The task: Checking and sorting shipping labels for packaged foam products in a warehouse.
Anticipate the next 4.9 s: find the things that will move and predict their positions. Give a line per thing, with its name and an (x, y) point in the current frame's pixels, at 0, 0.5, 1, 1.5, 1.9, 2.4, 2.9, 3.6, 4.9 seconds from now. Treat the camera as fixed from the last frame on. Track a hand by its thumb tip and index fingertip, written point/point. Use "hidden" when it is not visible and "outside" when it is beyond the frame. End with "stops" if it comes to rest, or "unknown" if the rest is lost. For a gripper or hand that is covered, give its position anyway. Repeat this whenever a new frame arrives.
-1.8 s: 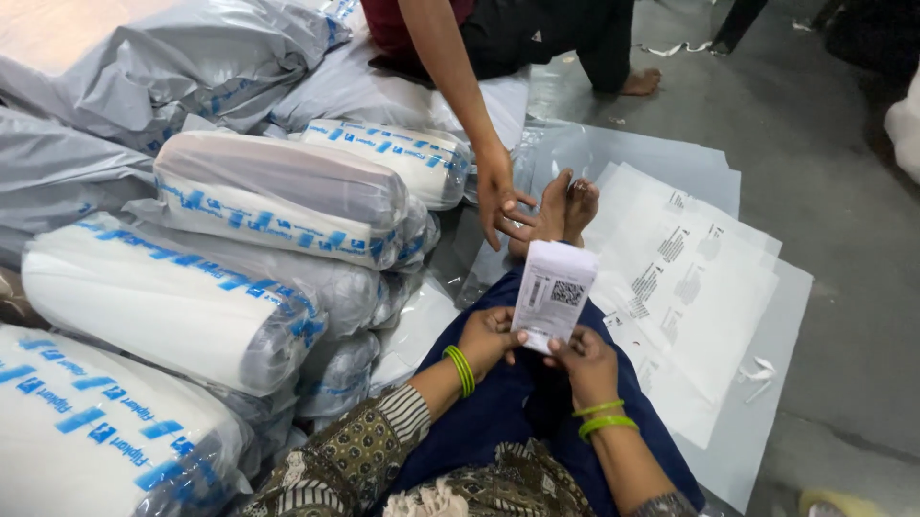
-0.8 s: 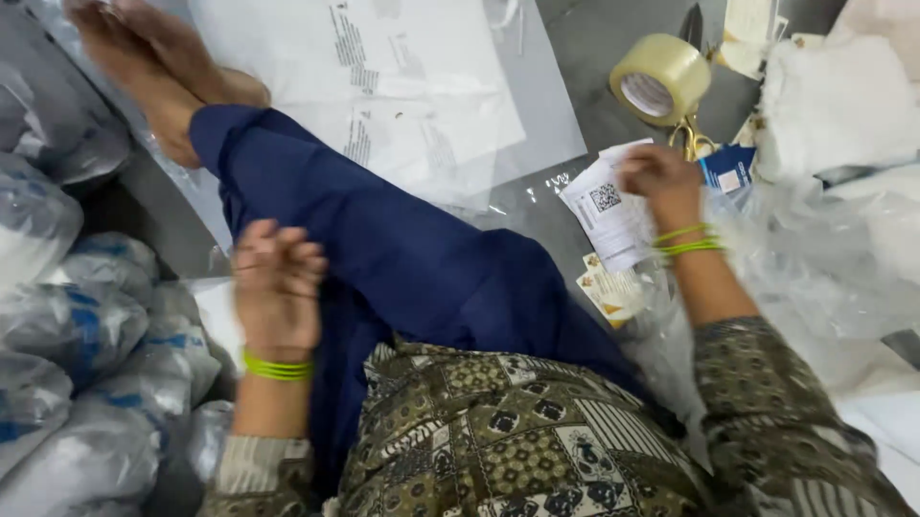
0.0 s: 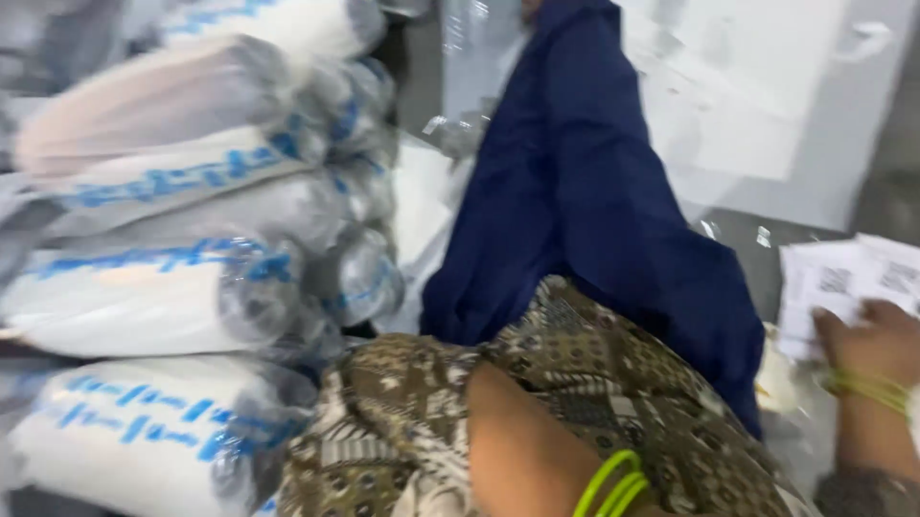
white shipping label with QR code: (821, 294) (819, 308) (881, 237) (820, 181) (741, 201) (672, 207) (693, 207) (658, 189) hidden
white shipping label with QR code: hidden hidden hidden hidden hidden (839, 311) (861, 263) (713, 212) (623, 222)
right hand: (816, 317)/(862, 314) (843, 341)/(876, 343) (878, 275)/(886, 277) (800, 243)/(804, 239) (793, 242)/(788, 241) (843, 333)/(899, 327) (883, 289)/(896, 288) (770, 231)/(770, 227) (832, 233)/(830, 234)

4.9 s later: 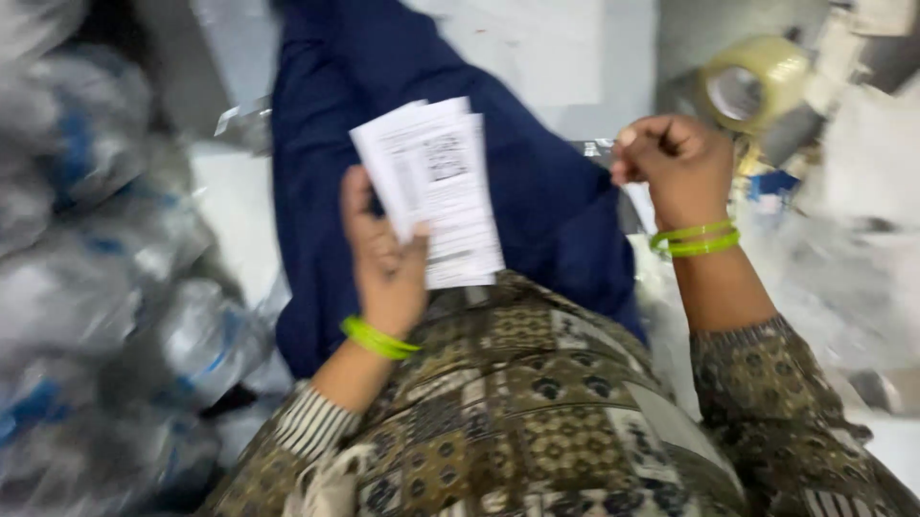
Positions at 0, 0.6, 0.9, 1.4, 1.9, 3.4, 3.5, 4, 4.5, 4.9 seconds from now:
white shipping label with QR code: (437, 190) (429, 202) (424, 201) (427, 196) (393, 191) hidden hidden hidden hidden hidden
white shipping label with QR code: hidden (640, 202) (693, 138) (527, 145) (471, 177) (434, 205) (434, 203) (426, 195) (403, 196) (414, 196)
white shipping label with QR code: (661, 193) (661, 193) (661, 193) (661, 193) (661, 193) (661, 193) (661, 193) (661, 193) (683, 180) (675, 133)
left hand: (426, 225)/(363, 177) (417, 232)/(420, 209) (415, 230)/(423, 205) (408, 230)/(417, 201) (397, 223)/(417, 201) (411, 228)/(422, 208) (414, 228)/(422, 208) (403, 223)/(399, 206) (400, 220)/(341, 180) (404, 223)/(346, 183)
right hand: (626, 141)/(624, 142) (652, 219)/(678, 200) (719, 158)/(723, 156) (582, 155)/(581, 149) (522, 191)/(522, 183) (477, 203)/(479, 197) (477, 201)/(479, 195) (478, 208)/(480, 207) (679, 204)/(715, 193) (694, 162)/(697, 158)

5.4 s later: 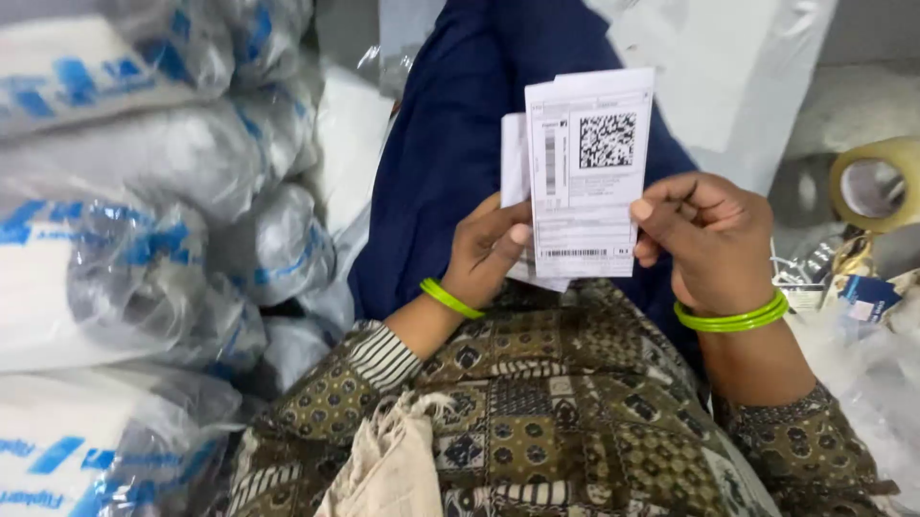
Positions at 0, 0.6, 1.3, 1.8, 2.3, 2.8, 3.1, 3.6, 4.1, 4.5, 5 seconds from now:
white shipping label with QR code: (588, 175) (551, 185) (543, 182) (542, 182) (539, 185) (528, 201) (518, 192) (509, 193) (497, 145) (503, 179) (528, 184)
left hand: (522, 228)/(538, 210) (512, 224)/(529, 212) (499, 215)/(516, 205) (499, 216)/(516, 208) (497, 217)/(515, 207) (503, 219)/(516, 204) (499, 211)/(458, 157) (511, 221)/(481, 168) (461, 162)/(457, 108) (527, 241)/(528, 205) (525, 239)/(528, 212)
right hand: (641, 206)/(644, 202) (599, 219)/(596, 214) (584, 227)/(581, 213) (583, 226)/(580, 214) (580, 227)/(578, 215) (572, 231)/(571, 218) (567, 227)/(569, 208) (527, 243)/(533, 196) (548, 193)/(569, 137) (522, 225)/(543, 171) (545, 234)/(555, 204)

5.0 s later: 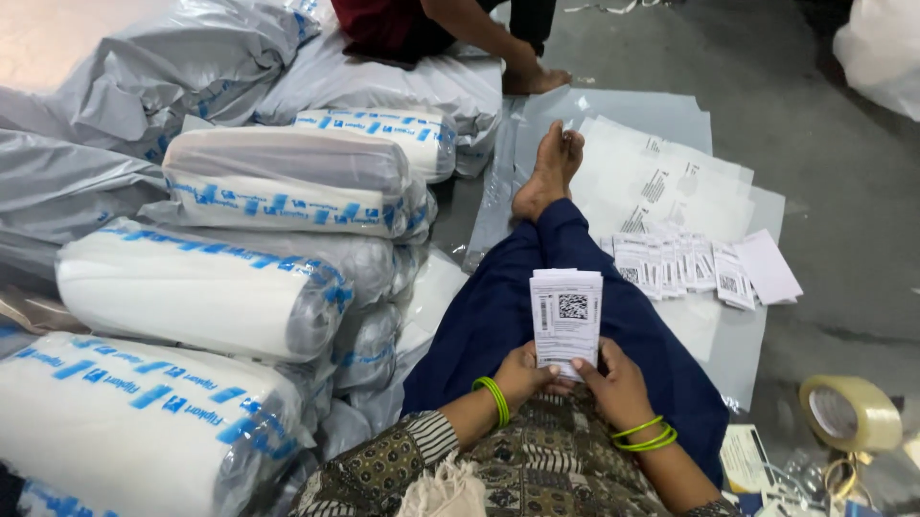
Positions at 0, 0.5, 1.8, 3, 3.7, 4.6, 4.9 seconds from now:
white shipping label with QR code: (566, 323) (590, 347) (526, 325) (559, 337) (566, 332) (592, 341) (640, 341)
left hand: (558, 366)/(561, 349) (568, 376)/(574, 374) (541, 331)/(559, 312) (535, 347)/(546, 359) (556, 335)/(567, 328) (574, 348)/(576, 331) (587, 373)/(593, 357)
right hand: (575, 361)/(583, 343) (630, 312)/(629, 313) (559, 367)/(547, 363) (563, 383)/(557, 384) (583, 398)/(596, 364) (618, 381)/(630, 360) (652, 380)/(658, 363)

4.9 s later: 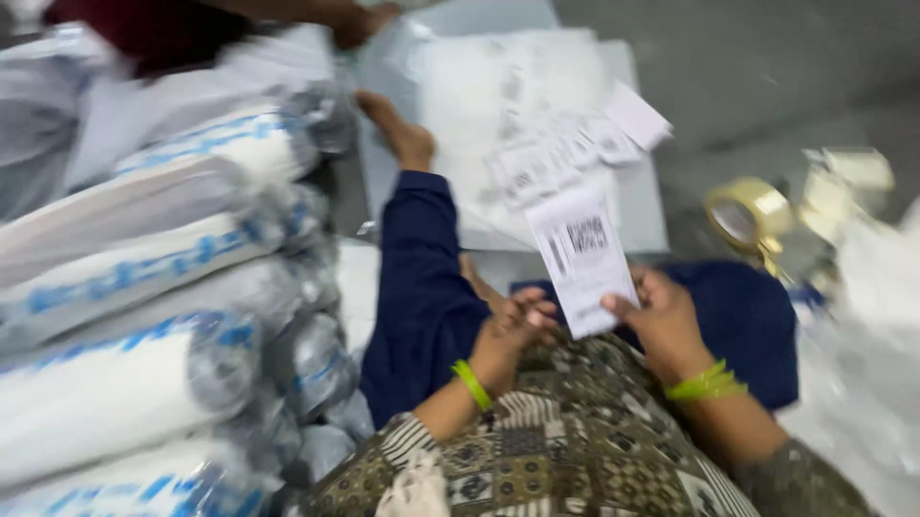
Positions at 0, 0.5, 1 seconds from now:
white shipping label with QR code: (582, 263) (562, 279) (561, 274)
left hand: (538, 314)/(542, 294) (550, 323)/(556, 315) (552, 323)/(554, 323)
right hand: (602, 299)/(605, 278) (579, 290)/(577, 304) (584, 294)/(574, 293)

